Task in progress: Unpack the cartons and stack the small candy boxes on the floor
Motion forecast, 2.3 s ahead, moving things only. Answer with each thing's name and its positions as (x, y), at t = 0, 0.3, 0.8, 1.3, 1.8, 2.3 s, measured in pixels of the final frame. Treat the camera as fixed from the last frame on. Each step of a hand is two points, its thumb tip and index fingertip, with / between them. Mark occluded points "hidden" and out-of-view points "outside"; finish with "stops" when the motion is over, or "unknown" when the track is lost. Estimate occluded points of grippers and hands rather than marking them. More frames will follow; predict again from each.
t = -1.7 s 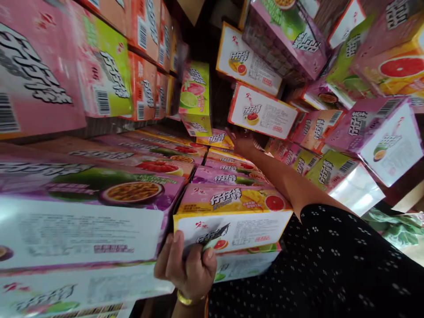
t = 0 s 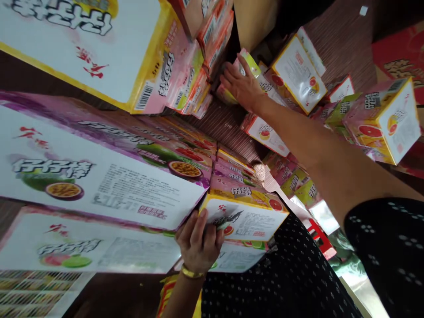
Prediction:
green and pink guava-lime candy box: (237, 78) (271, 85) (346, 33) (299, 82) (291, 91) (291, 91)
small box cutter: (225, 219) (228, 218) (229, 213) (227, 217) (225, 208) (221, 144)
left hand: (223, 228)/(216, 226) (223, 223)/(216, 224) (223, 221)/(216, 223) (223, 228)/(220, 227) (215, 218)/(221, 201) (65, 149)/outside
right hand: (232, 92)/(216, 86) (301, 99)/(312, 58) (352, 74)/(375, 50) (320, 124)/(318, 106) (221, 212)/(192, 208) (223, 150)/(227, 155)

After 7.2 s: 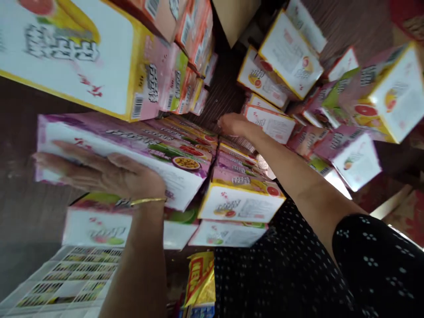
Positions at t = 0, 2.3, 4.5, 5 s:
left hand: (102, 148)/(46, 147) (227, 186)/(194, 181) unknown

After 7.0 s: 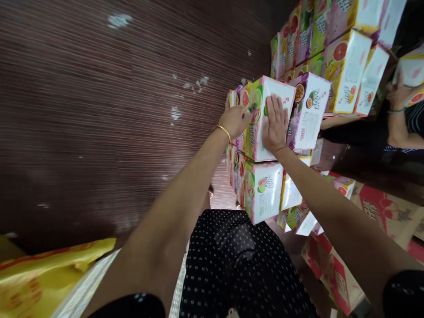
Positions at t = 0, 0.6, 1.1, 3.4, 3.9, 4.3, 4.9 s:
small box cutter: (249, 111) hidden hidden (202, 154) (221, 198) hidden hidden
left hand: (249, 114)/(247, 123) (239, 105)/(238, 115) (232, 105)/(231, 113) (202, 156)/(204, 162) (220, 201)/(223, 207) unknown
right hand: (266, 117)/(266, 98) (264, 116)/(267, 95) (264, 117)/(269, 93) (264, 120)/(269, 96) (268, 178)/(265, 157) (259, 177)/(258, 159) (259, 179)/(259, 160)

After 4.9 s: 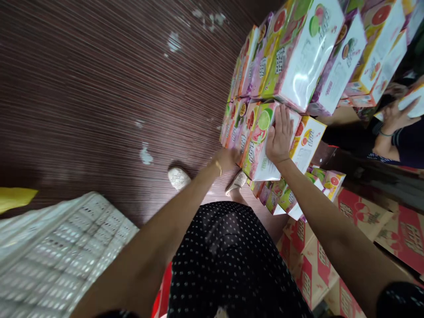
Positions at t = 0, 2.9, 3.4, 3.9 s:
small box cutter: hidden (142, 242) (176, 268) (194, 268)
left hand: (239, 150)/(237, 156) (144, 253)/(155, 247) (181, 274)/(188, 263) (201, 266)/(203, 271)

